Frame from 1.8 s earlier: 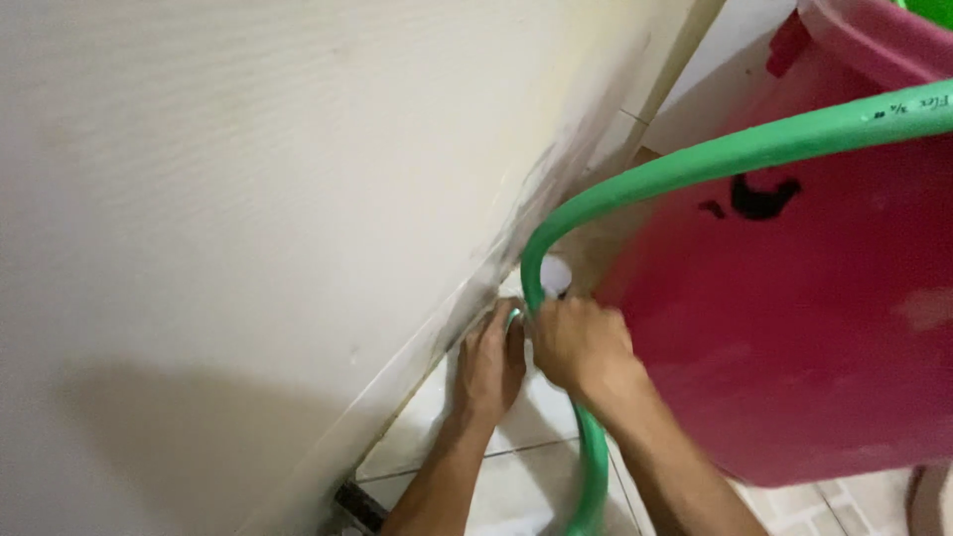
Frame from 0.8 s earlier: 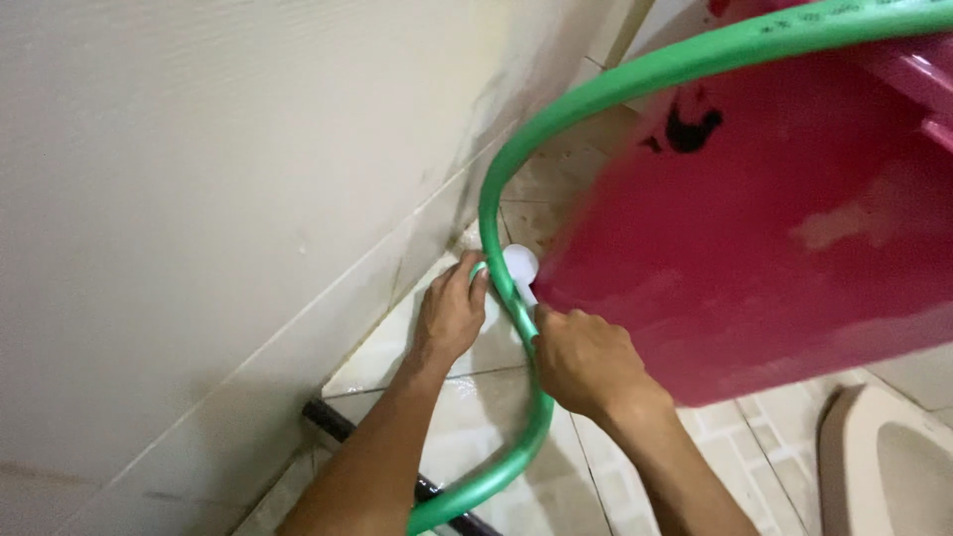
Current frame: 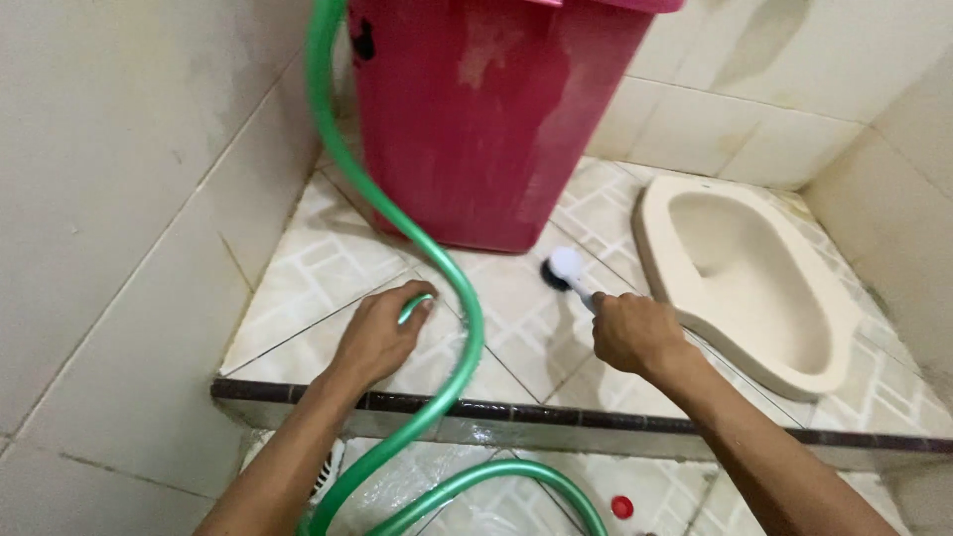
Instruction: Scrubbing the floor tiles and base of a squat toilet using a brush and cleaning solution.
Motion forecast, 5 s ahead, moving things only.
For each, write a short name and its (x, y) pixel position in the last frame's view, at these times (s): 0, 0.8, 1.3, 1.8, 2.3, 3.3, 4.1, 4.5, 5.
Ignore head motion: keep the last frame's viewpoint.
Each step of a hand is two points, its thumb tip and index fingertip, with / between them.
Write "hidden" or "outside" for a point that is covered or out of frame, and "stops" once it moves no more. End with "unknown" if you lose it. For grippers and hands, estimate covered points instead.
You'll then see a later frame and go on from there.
white and blue scrub brush: (578, 287) (608, 328) (654, 329) (631, 354) (633, 357) (663, 343) (666, 378) (688, 362) (667, 357)
green water hose: (411, 308) (547, 305) (555, 327) (566, 326) (561, 321) (594, 313) (623, 335) (622, 333) (615, 311)
left hand: (429, 304)/(432, 294) (560, 311)/(548, 306) (570, 332)/(555, 329) (579, 330)/(565, 331) (575, 327)/(565, 327) (607, 320)/(598, 316) (635, 344)/(623, 340) (639, 340)/(627, 334) (630, 317)/(624, 306)
right hand: (598, 322)/(602, 314) (643, 360)/(634, 345) (674, 372)/(658, 343) (666, 408)/(650, 369) (681, 407)/(662, 363) (704, 363)/(684, 349) (720, 405)/(698, 385) (725, 399)/(704, 381) (709, 407)/(692, 358)

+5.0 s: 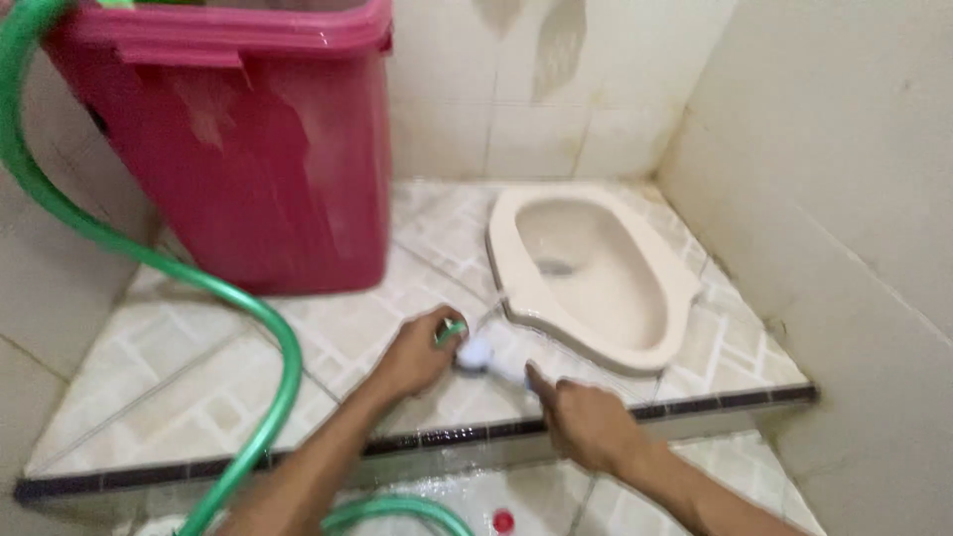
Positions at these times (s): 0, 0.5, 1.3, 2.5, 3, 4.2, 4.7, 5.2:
white and blue scrub brush: (503, 368) (501, 281) (540, 349) (704, 415) (708, 414) (724, 417) (784, 405) (748, 428)
green water hose: (448, 331) (450, 298) (514, 320) (635, 372) (654, 375) (738, 376) (731, 374) (702, 380)
left hand: (460, 334)/(460, 324) (462, 295)/(458, 291) (528, 325)/(524, 322) (653, 382)/(648, 375) (676, 383)/(668, 376) (762, 380)/(749, 373) (750, 383)/(737, 375) (725, 385)/(711, 374)
right hand: (549, 411)/(528, 363) (520, 319)/(515, 288) (590, 402)/(566, 355) (714, 471)/(714, 435) (703, 452)/(714, 428) (721, 473)/(735, 437) (780, 452)/(787, 434) (762, 449)/(762, 420)

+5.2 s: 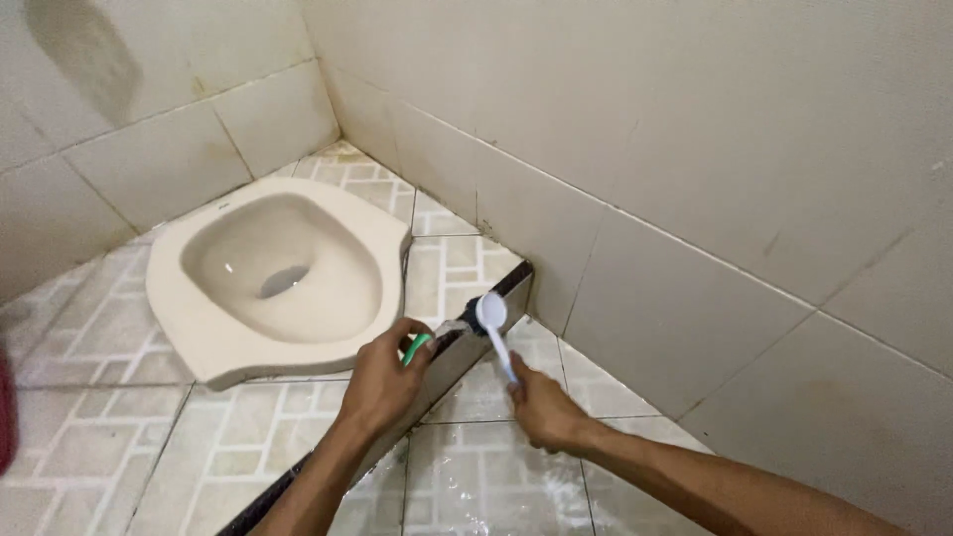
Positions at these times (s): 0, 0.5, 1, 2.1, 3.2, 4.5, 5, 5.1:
white and blue scrub brush: (499, 342) (518, 314) (500, 335) (464, 379) (456, 366) (460, 335) (466, 324) (430, 370)
green water hose: (415, 347) (412, 355) (408, 359) (366, 366) (343, 383) (354, 380) stops
left hand: (431, 342)/(425, 333) (429, 351)/(426, 343) (423, 354)/(422, 348) (382, 365)/(380, 362) (357, 384)/(358, 383) (370, 378)/(368, 376) stops
right hand: (511, 357)/(510, 325) (513, 348)/(518, 331) (519, 364)/(515, 332) (476, 435)/(478, 388) (505, 418)/(478, 376) (496, 366)/(492, 360) (506, 352)/(494, 333) (491, 399)/(453, 345)

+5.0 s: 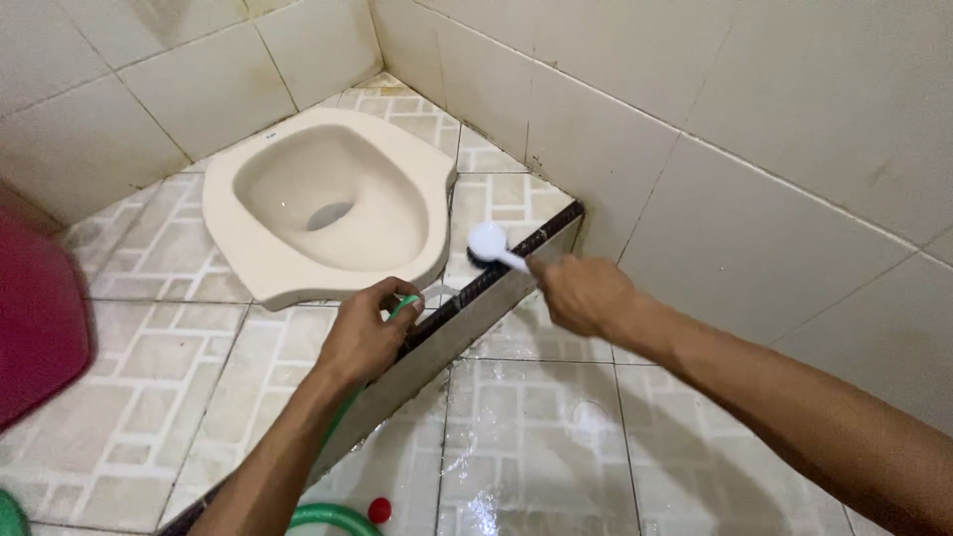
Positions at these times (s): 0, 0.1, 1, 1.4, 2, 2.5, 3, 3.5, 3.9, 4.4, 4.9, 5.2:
white and blue scrub brush: (511, 259) (474, 303) (510, 252) (484, 288) (524, 235) (493, 269) (524, 220) (495, 285) (556, 209) (479, 323) (535, 284) (478, 377)
green water hose: (402, 307) (401, 310) (410, 307) (409, 304) (421, 306) (420, 301) (413, 307) (428, 303) (421, 306) (428, 300) (442, 316) (427, 312)
left hand: (418, 302)/(414, 301) (419, 305)/(416, 308) (424, 305)/(423, 304) (424, 300)/(422, 298) (439, 303)/(436, 301) (438, 301)/(433, 293) (427, 309)/(427, 306) (444, 299)/(442, 297) (439, 304)/(439, 299) (442, 296)/(439, 278) (455, 312)/(453, 304) (443, 312)/(444, 310)
right hand: (552, 287)/(539, 270) (537, 332)/(497, 279) (544, 273)/(541, 264) (534, 319)/(526, 302) (556, 259)/(546, 239) (535, 310)/(516, 267) (544, 252)/(542, 235) (528, 329)/(517, 284) (580, 246)/(577, 217) (546, 385)/(509, 323) (554, 338)/(554, 308) (478, 417)/(473, 400)

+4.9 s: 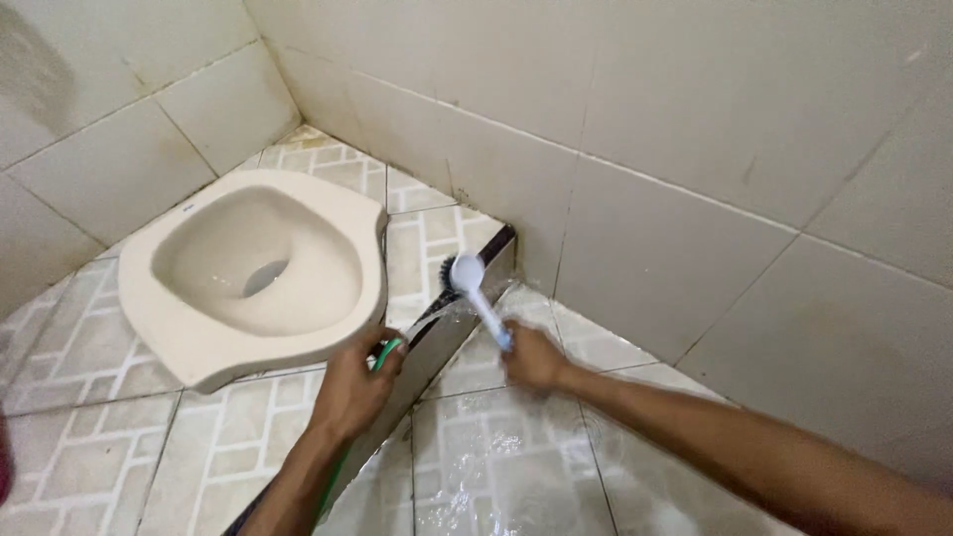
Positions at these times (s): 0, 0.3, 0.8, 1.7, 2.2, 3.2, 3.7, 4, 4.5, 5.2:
white and blue scrub brush: (482, 305) (436, 406) (451, 361) (439, 364) (491, 302) (500, 308) (415, 427) (497, 311) (414, 438) (444, 410)
left hand: (399, 346)/(398, 337) (386, 347)/(388, 345) (411, 345)/(408, 345) (410, 336)/(403, 341) (413, 348)/(408, 351) (415, 357)/(414, 353) (420, 351)/(416, 351) (412, 349)/(406, 345) (423, 347)/(423, 348) (417, 357)/(417, 352)
right hand: (506, 356)/(503, 326) (438, 447)/(433, 430) (441, 398)/(441, 383) (432, 412)/(431, 399) (474, 341)/(472, 325) (491, 338)/(487, 328) (419, 461)/(416, 427) (484, 343)/(485, 324) (410, 490)/(404, 471) (440, 447)/(438, 438)

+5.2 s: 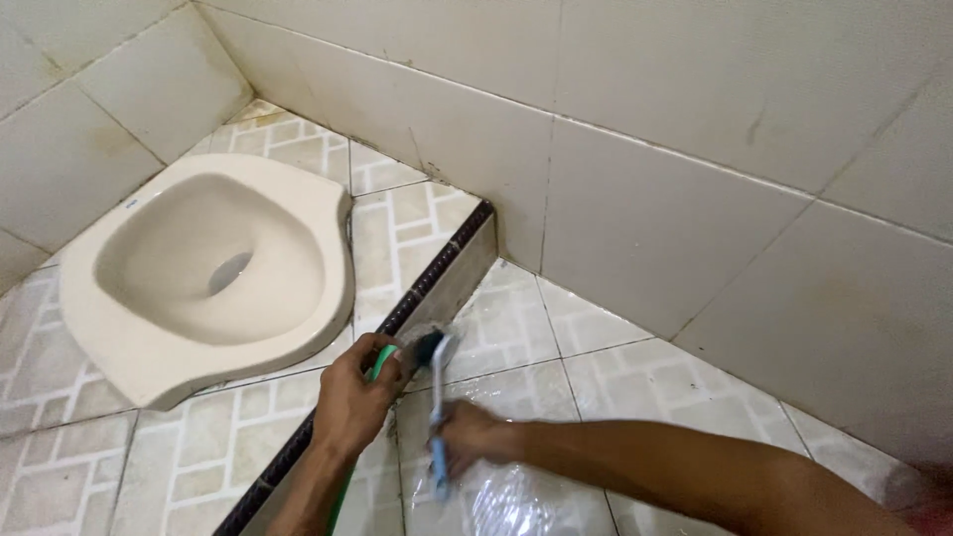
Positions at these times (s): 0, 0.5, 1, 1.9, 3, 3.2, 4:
white and blue scrub brush: (438, 399) (494, 308) (457, 374) (454, 357) (432, 387) (344, 535) (389, 443)
green water hose: (381, 360) (392, 360) (393, 362) (307, 428) (271, 502) (244, 515) (235, 521)
left hand: (397, 356)/(398, 349) (405, 355)/(405, 348) (407, 357)/(406, 349) (322, 419)/(321, 410) (285, 498)/(285, 479) (259, 509)/(258, 496) (251, 514)/(256, 503)
right hand: (436, 438)/(434, 428) (484, 331)/(483, 338) (454, 400)/(451, 397) (445, 388)/(440, 394) (421, 409)/(414, 418) outside (368, 484)/(363, 481)

